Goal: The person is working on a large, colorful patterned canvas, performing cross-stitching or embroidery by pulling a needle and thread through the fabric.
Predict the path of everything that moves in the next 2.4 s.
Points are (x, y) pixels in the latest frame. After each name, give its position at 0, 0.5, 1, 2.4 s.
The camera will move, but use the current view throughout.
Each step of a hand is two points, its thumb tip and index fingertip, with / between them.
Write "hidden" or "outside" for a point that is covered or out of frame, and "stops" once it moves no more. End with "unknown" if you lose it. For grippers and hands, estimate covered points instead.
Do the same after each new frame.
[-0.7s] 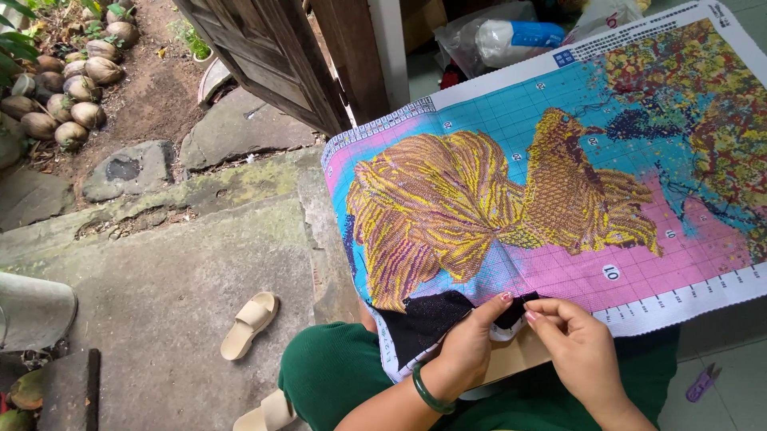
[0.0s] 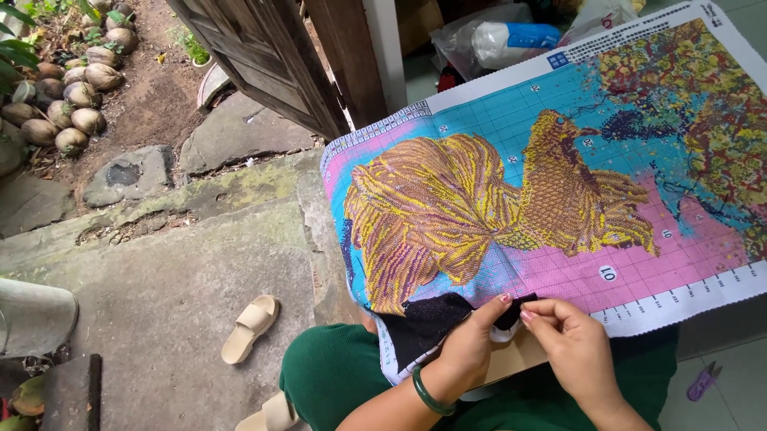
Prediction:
right hand: (526, 316)/(522, 308) (524, 309)/(521, 307) (521, 305)/(542, 298) (523, 319)/(521, 308)

